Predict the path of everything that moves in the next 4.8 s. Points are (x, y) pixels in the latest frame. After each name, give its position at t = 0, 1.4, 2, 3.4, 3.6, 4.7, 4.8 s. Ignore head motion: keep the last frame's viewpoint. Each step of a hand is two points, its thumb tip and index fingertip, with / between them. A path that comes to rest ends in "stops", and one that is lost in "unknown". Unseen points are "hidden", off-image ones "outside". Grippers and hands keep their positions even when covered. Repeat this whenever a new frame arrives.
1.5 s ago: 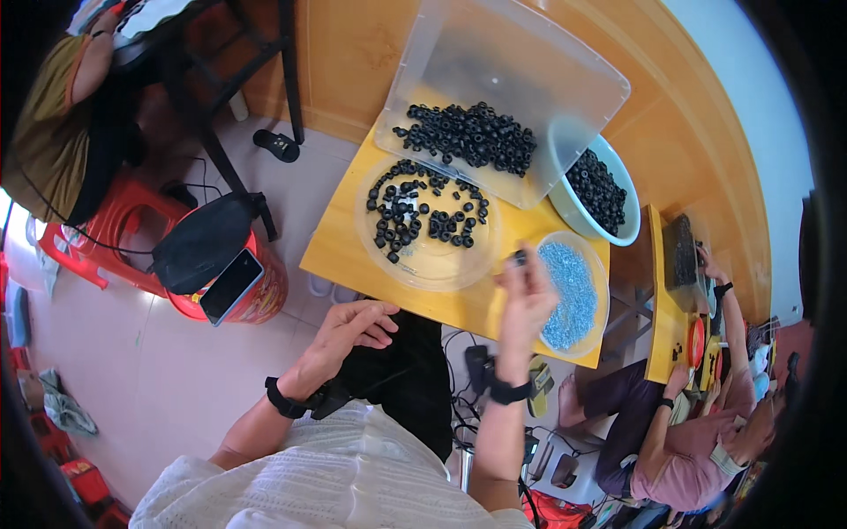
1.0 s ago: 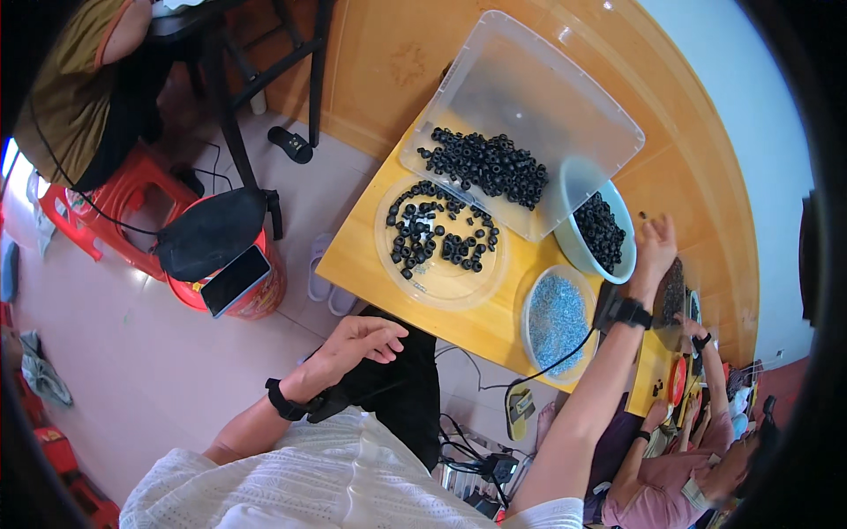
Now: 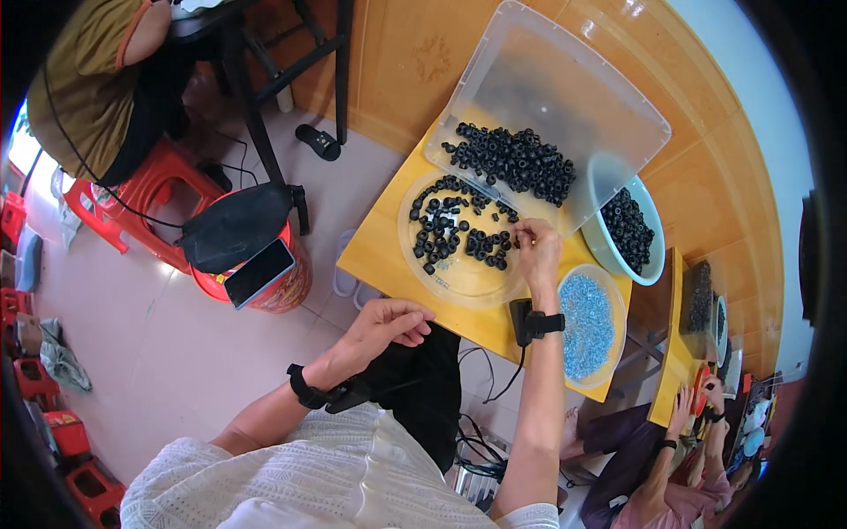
black plastic cap: (515, 239) (424, 296) (410, 308) (416, 308) (416, 309) (407, 308) (409, 307)
left hand: (418, 316)/(431, 318) (414, 298)/(425, 287) (400, 306)/(414, 296) (407, 307)/(419, 297) (406, 307)/(418, 299) (398, 306)/(410, 296) (399, 306)/(411, 297)
right hand: (520, 233)/(517, 225) (464, 305)/(464, 297) (507, 257)/(499, 246) (471, 279)/(469, 268) (464, 267)/(461, 256) (471, 274)/(466, 258) (474, 275)/(467, 257)

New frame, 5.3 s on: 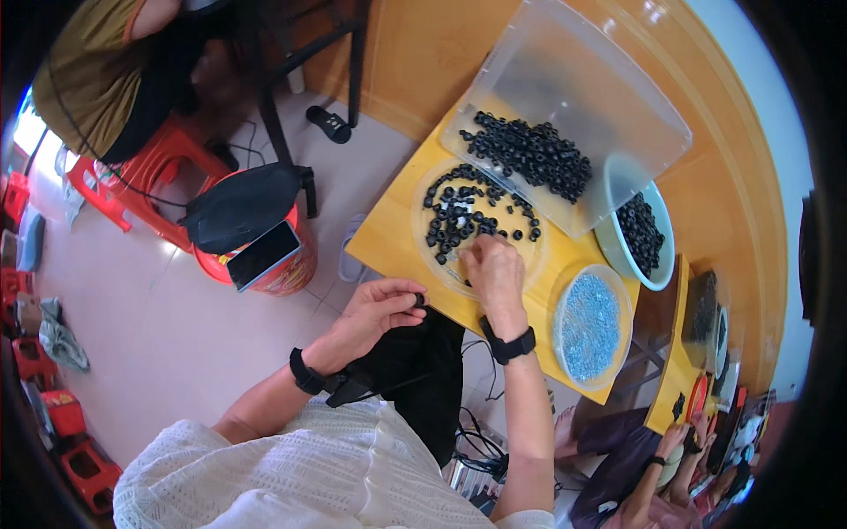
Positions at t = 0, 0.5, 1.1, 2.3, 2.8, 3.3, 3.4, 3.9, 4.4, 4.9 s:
black plastic cap: (418, 300) (416, 300) (414, 300) (422, 309) (417, 304) (422, 305) (422, 304) (427, 303) (428, 314) (432, 310)
small black plastic insert: (467, 283) (467, 283) (467, 283) (467, 283) (470, 280) (477, 279) (472, 283) (441, 306) stops
right hand: (471, 253)/(477, 252) (469, 255)/(471, 241) (464, 254)/(468, 238) (432, 309)/(433, 306) (471, 288)/(474, 278) (474, 286)/(476, 275) (471, 290)/(472, 278) (448, 310)/(448, 297) (444, 315)/(441, 305) (442, 316)/(447, 307)

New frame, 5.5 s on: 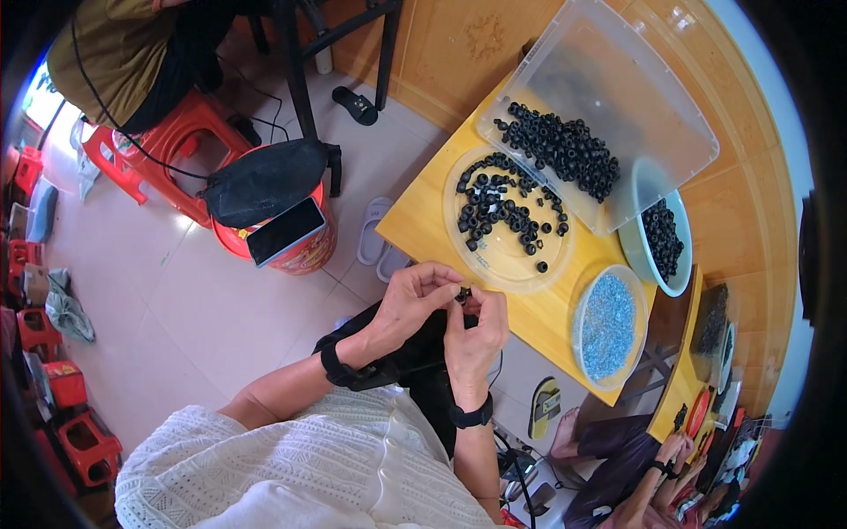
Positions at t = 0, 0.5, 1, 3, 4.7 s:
black plastic cap: (462, 295) (460, 301) (553, 279) hidden hidden
left hand: (454, 290)/(460, 281) (453, 299)/(456, 305) (454, 294)/(460, 289) unknown
right hand: (457, 303)/(472, 291) (458, 309)/(468, 298) (544, 284)/(555, 277) (573, 341)/(576, 340) (632, 272)/(638, 262)

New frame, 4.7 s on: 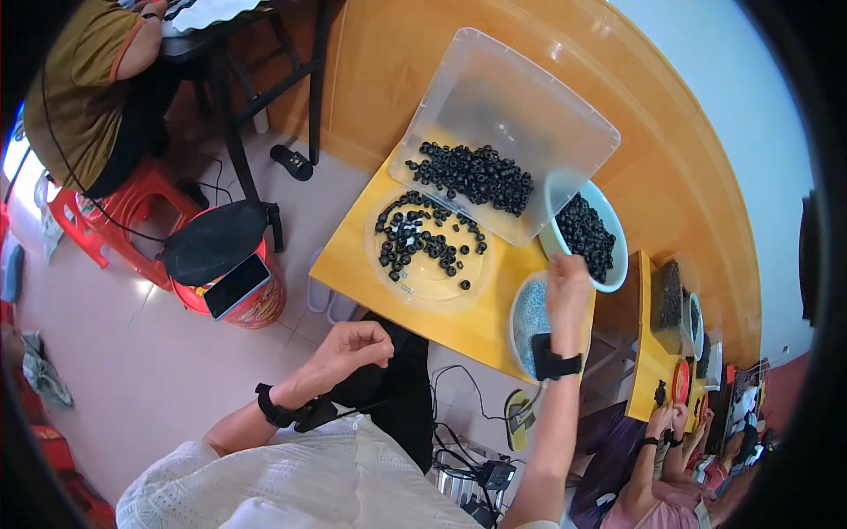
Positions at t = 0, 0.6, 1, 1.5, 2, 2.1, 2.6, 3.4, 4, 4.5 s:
black plastic cap: (464, 284) (456, 288) (396, 321) (382, 316) (383, 317) (380, 317) (380, 318) (377, 319) (382, 300) (378, 304)
left hand: (391, 349)/(389, 359) (396, 319)/(405, 320) (385, 316)/(392, 313) (373, 313)/(378, 307) (372, 313)/(377, 308) (370, 313)/(375, 307) (369, 313)/(374, 308) (368, 314)/(373, 309) (378, 297)/(386, 292) (375, 300)/(383, 295)
right hand: (561, 273)/(565, 262) (453, 298)/(455, 284) (394, 331)/(393, 313) (418, 277)/(415, 268) (467, 273)/(463, 268) (481, 274)/(478, 267) (447, 291)/(451, 284) (466, 294)/(465, 283) (442, 280)/(441, 277) (439, 272)/(435, 266)

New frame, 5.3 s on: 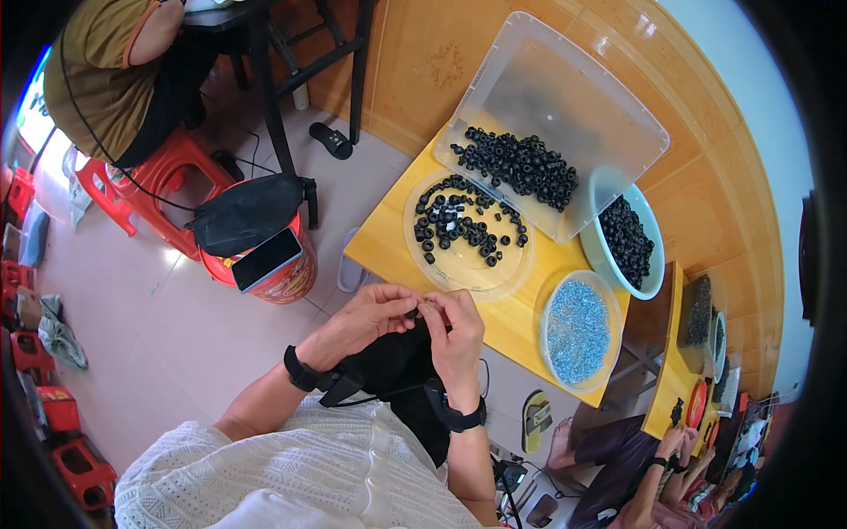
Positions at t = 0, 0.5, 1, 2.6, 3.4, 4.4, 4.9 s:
left hand: (410, 301)/(420, 304) (404, 310)/(411, 317) (395, 295)/(412, 298) (403, 309)/(413, 305) (400, 305)/(413, 301) (420, 321)/(425, 309) (424, 322)/(427, 309)
right hand: (426, 307)/(429, 296) (410, 325)/(414, 310) (427, 324)/(431, 314) (441, 310)/(441, 305) (515, 261)/(515, 251) (436, 322)/(436, 309) (441, 322)/(441, 317)

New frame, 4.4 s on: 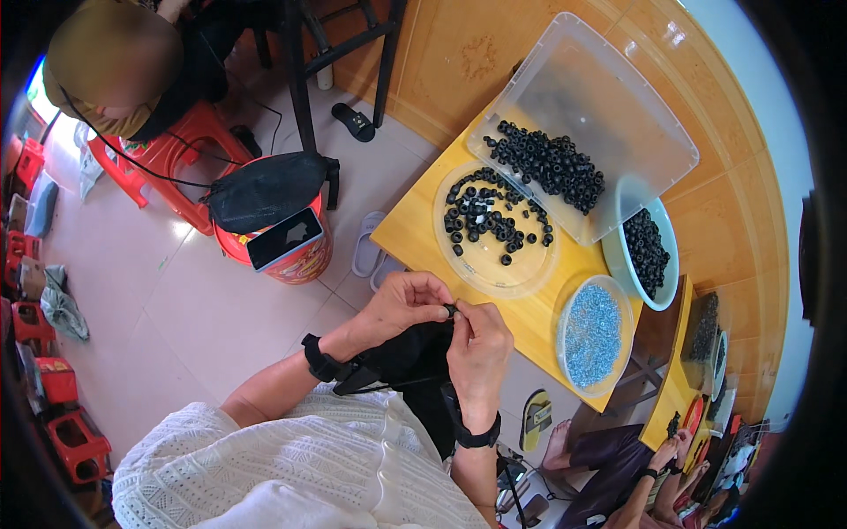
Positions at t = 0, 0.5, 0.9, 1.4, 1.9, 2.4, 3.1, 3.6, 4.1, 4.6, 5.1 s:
black plastic cap: (450, 311) (452, 311) (456, 303) (461, 308) (462, 310) (669, 232) hidden hidden hidden hidden hidden
black plastic cap: (506, 259) (506, 259) (506, 259) (506, 259) (506, 259) (506, 259) (489, 275) (442, 301) (436, 301) stops
left hand: (445, 314)/(451, 302) (449, 315)/(453, 302) (448, 306)/(450, 296) (450, 307)/(457, 299) (453, 311)/(456, 312) (445, 314)/(451, 314) (443, 310)/(449, 301) (441, 308)/(447, 297) (436, 307)/(440, 298) stops
right hand: (462, 316)/(462, 303) (465, 316)/(465, 311) (450, 315)/(459, 306) (457, 314)/(469, 302) (462, 315)/(471, 310) (649, 251)/(661, 239) (487, 277)/(493, 271) (479, 291)/(481, 289) (487, 245)/(484, 241) (496, 263)/(491, 244) (498, 262)/(489, 245)

